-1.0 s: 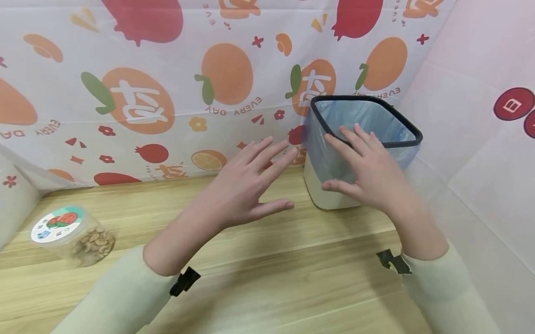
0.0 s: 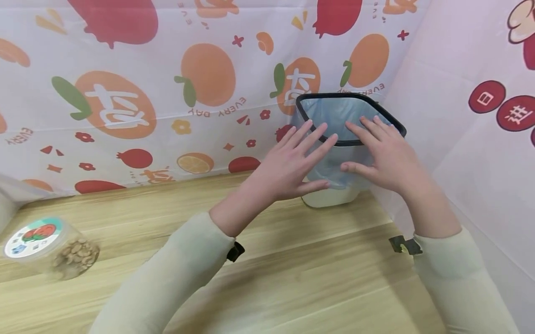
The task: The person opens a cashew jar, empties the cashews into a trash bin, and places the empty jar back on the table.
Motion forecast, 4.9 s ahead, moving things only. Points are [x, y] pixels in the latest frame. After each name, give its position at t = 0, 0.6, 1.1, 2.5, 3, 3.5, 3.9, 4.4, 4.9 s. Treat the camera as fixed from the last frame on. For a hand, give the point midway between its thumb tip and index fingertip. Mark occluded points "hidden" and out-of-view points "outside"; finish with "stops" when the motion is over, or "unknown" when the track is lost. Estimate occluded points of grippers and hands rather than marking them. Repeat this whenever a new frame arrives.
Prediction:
trash bin with blue liner: [346, 148] [346, 148] [344, 148] [323, 149] [313, 150] [306, 150] [303, 151] [298, 152] [290, 153]
left hand: [320, 163] [332, 151] [332, 141] [305, 144] [295, 145] [288, 147] [284, 148] [278, 148] [270, 149]
right hand: [332, 146] [344, 139] [351, 140] [332, 140] [323, 141] [315, 142] [312, 142] [305, 143] [298, 144]

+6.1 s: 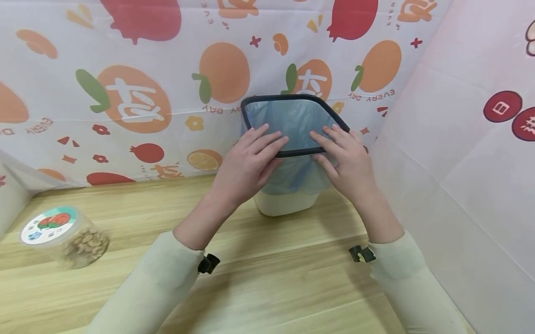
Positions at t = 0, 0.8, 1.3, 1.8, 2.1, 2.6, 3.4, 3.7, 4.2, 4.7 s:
trash bin with blue liner: [293, 154] [283, 155] [274, 156] [269, 156] [264, 156] [259, 158] [251, 158] [246, 158] [239, 159] [241, 159]
left hand: [271, 150] [258, 152] [248, 153] [242, 154] [236, 155] [229, 156] [217, 158] [210, 158] [200, 160] [192, 159]
right hand: [298, 145] [286, 147] [277, 147] [271, 148] [266, 149] [260, 150] [250, 150] [243, 151] [234, 152] [227, 159]

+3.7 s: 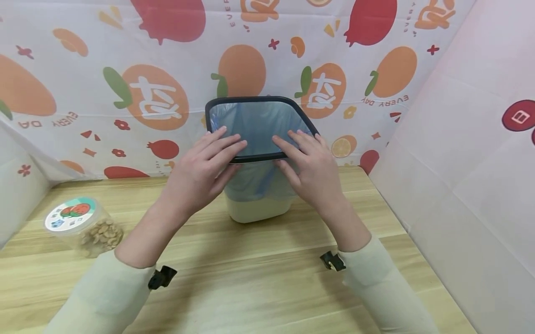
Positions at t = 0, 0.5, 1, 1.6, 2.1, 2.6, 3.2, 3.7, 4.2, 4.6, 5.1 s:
clear plastic cashew jar: [91, 231] [91, 231] [91, 231] [91, 231] [91, 231] [91, 231] [95, 229] [101, 227] [124, 226] [155, 227] [200, 226]
jar lid with colorful label: [70, 214] [70, 214] [70, 214] [70, 214] [70, 214] [70, 214] [79, 214] [84, 215] [106, 216] [135, 217] [183, 219]
left hand: [228, 156] [219, 157] [212, 156] [110, 176] [72, 194] [77, 202] [82, 209] [88, 209] [111, 211] [140, 215] [186, 218]
right hand: [259, 150] [251, 151] [244, 158] [175, 218] [105, 239] [92, 225] [83, 232] [82, 232] [105, 228] [133, 227] [174, 228]

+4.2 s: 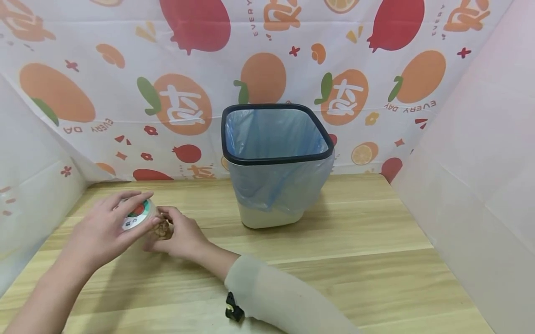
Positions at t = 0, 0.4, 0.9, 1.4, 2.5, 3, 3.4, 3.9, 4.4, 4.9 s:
clear plastic cashew jar: [152, 225] [181, 227] [227, 228] [264, 227] [286, 238] [283, 234] [292, 239] stops
jar lid with colorful label: [136, 214] [163, 217] [208, 220] [246, 219] [259, 236] [256, 232] [264, 237] [264, 235] stops
left hand: [139, 210] [165, 215] [208, 220] [243, 220] [259, 246] [258, 244] [263, 248] [262, 244] [262, 239] [259, 237]
right hand: [133, 225] [158, 226] [196, 228] [228, 230] [259, 244] [257, 244] [263, 245] [261, 244] [260, 244] [257, 243]

